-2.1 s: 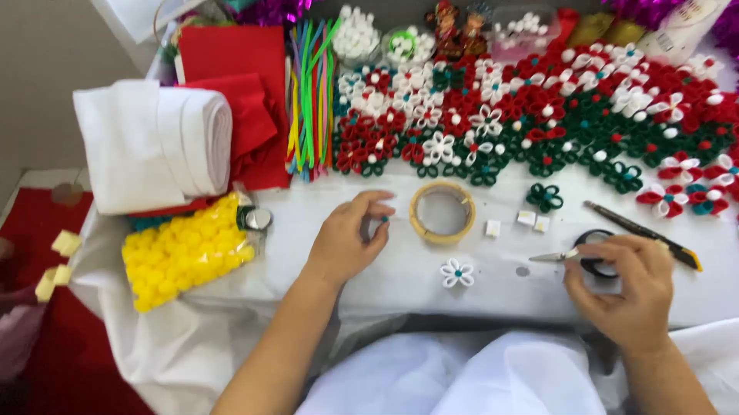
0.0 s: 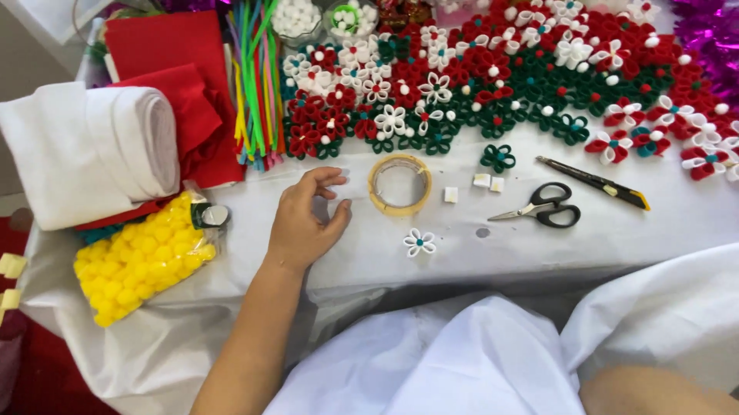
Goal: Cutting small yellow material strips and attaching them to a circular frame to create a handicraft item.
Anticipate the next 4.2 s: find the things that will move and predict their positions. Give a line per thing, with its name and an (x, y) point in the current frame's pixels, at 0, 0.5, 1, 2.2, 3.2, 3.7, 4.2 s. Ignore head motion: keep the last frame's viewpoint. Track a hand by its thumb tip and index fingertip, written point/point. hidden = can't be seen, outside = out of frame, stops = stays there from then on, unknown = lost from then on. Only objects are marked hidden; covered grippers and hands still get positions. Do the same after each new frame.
left hand: (345, 204)/(339, 174) (349, 203)/(344, 175) (357, 209)/(350, 182) (403, 263)/(406, 231) (400, 257)/(404, 230) (397, 254)/(395, 241) (409, 257)/(394, 236)

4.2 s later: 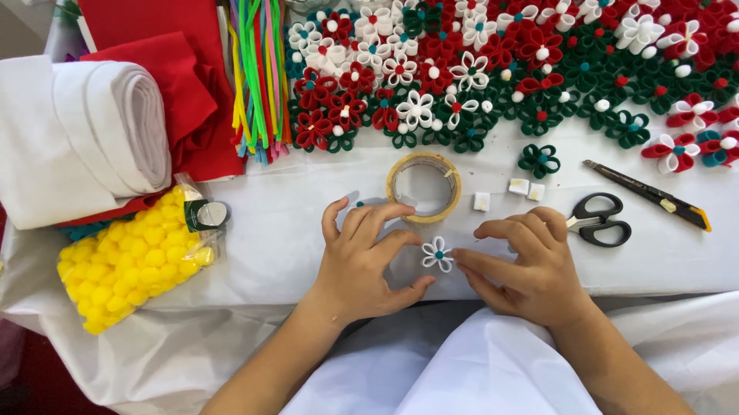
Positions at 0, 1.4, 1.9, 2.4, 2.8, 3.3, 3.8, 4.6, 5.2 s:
white fabric flower: (438, 255) (368, 158) stops
pale yellow tape strip: outside outside outside outside outside outside outside outside (240, 243)
small teal pom-pom: (439, 255) (333, 161) (344, 155) (350, 163) (355, 169) (361, 177) stops
left hand: (431, 272)/(415, 247) (326, 201)/(320, 201) (327, 184)/(339, 148) (338, 177)/(346, 163) (330, 178)/(340, 173) (323, 179)/(332, 168) outside outside (227, 252)/(215, 245)
right hand: (466, 260)/(461, 256) (393, 157)/(396, 153) (428, 231)/(433, 219) (455, 208)/(458, 210) (476, 193)/(484, 202) (474, 195)/(484, 205) (473, 204)/(483, 208) (475, 201)/(484, 202) (559, 260)/(573, 247)

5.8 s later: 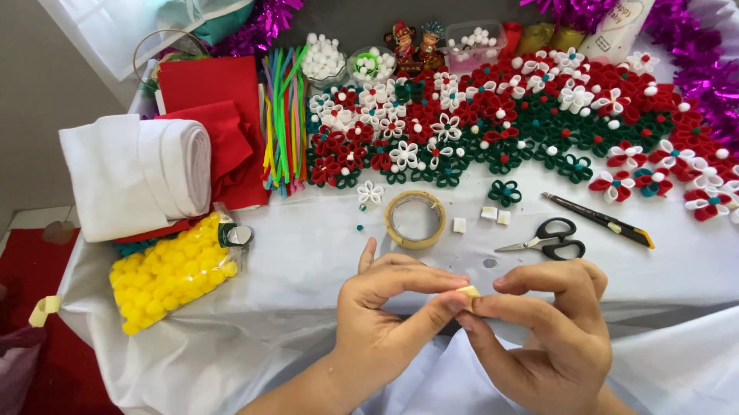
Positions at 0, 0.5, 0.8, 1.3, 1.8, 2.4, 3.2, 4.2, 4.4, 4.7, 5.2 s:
black-handled scissors: (545, 241) (545, 241) (545, 241) (545, 241) (545, 241) (548, 244) outside outside outside outside outside
pale yellow tape strip: (468, 296) (464, 320) (424, 302) (468, 319) outside outside outside outside outside outside outside
left hand: (461, 294)/(460, 290) (451, 292)/(453, 311) (382, 266)/(437, 292) (461, 349)/(462, 319) outside outside outside outside outside outside outside
right hand: (464, 311)/(478, 302) (478, 346)/(478, 339) (491, 359)/(496, 357) (474, 340)/(501, 324) (511, 314)/(513, 282) (565, 257)/(566, 237) outside outside outside outside outside

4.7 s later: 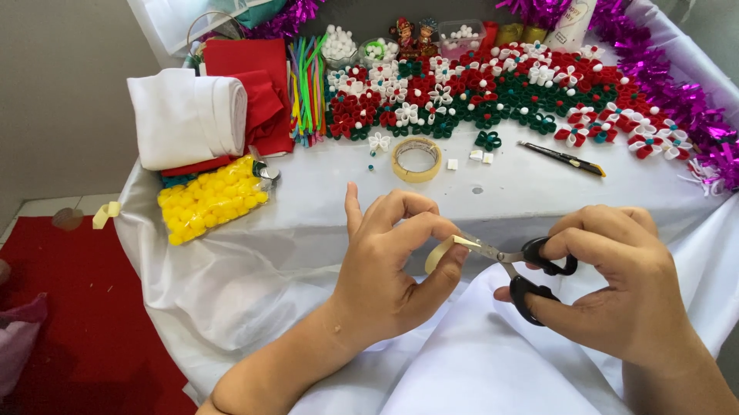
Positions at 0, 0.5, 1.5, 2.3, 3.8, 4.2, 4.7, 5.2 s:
black-handled scissors: (516, 264) (520, 262) (485, 260) (482, 264) (482, 259) (485, 261) (488, 255) (526, 212)
pale yellow tape strip: (443, 249) (435, 250) (426, 231) (427, 236) (422, 239) (418, 236) (402, 207) (411, 204)
left hand: (459, 250)/(457, 248) (454, 242)/(448, 240) (432, 225)/(433, 238) (428, 228)/(433, 247) (426, 228)/(430, 252) (415, 216)/(427, 239) (446, 232)/(418, 212) (445, 228)/(422, 211)
right hand: (499, 297)/(547, 270) (507, 287)/(549, 268) (475, 286)/(506, 274) (472, 294)/(512, 272) (475, 282)/(500, 283) (498, 283)/(490, 292) (487, 269)/(486, 292) (484, 244)/(496, 208)

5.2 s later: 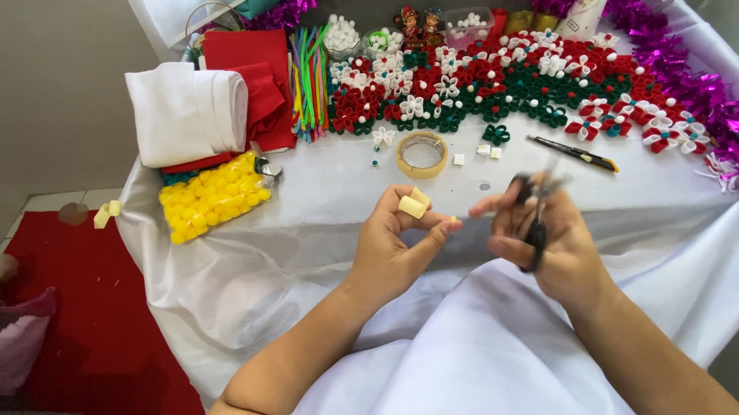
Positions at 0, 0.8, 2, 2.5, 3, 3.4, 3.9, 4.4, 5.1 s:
black-handled scissors: (536, 212) (492, 142) (466, 119) (492, 169) (535, 192) (536, 181) (493, 213) stops
pale yellow tape strip: (415, 204) (395, 177) (374, 162) (442, 181) (455, 196) (459, 198) (446, 180) (448, 187) (438, 194)
left hand: (450, 228)/(426, 211) (419, 200)/(402, 178) (393, 174)/(382, 165) (431, 199)/(449, 178) (469, 190)/(469, 206) (467, 196)/(469, 204) (451, 180)/(450, 195) (454, 187)/(454, 202) (452, 190)/(451, 206)
right hand: (491, 245)/(504, 207) (469, 167)/(492, 131) (454, 139)/(465, 102) (464, 199)/(503, 158) (479, 201)/(523, 167) (481, 203)/(522, 168) (471, 245)/(509, 216) (476, 255)/(518, 227) (479, 243)/(529, 225)

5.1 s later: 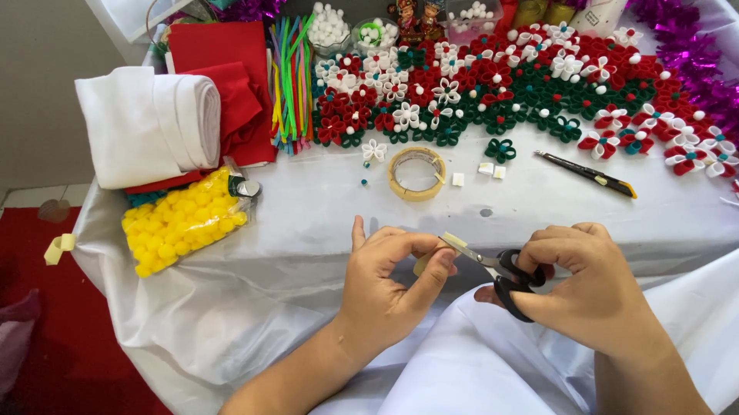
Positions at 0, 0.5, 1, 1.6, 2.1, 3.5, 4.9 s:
black-handled scissors: (500, 272) (459, 217) (460, 212) (459, 205) (461, 231) (462, 243) (464, 250)
pale yellow tape strip: (432, 256) (419, 214) (417, 215) (414, 212) (409, 222) (411, 224) (423, 232)
left hand: (449, 255)/(447, 270) (426, 236)/(421, 199) (424, 236)/(418, 199) (428, 240)/(415, 199) (406, 227)/(417, 218) (412, 226)/(409, 195) (428, 235)/(429, 233)
right hand: (479, 301)/(539, 287) (445, 229)/(478, 249) (438, 222)/(470, 250) (459, 185)/(467, 239) (444, 258)/(457, 244) (449, 265)/(477, 251) (455, 269)/(484, 263)

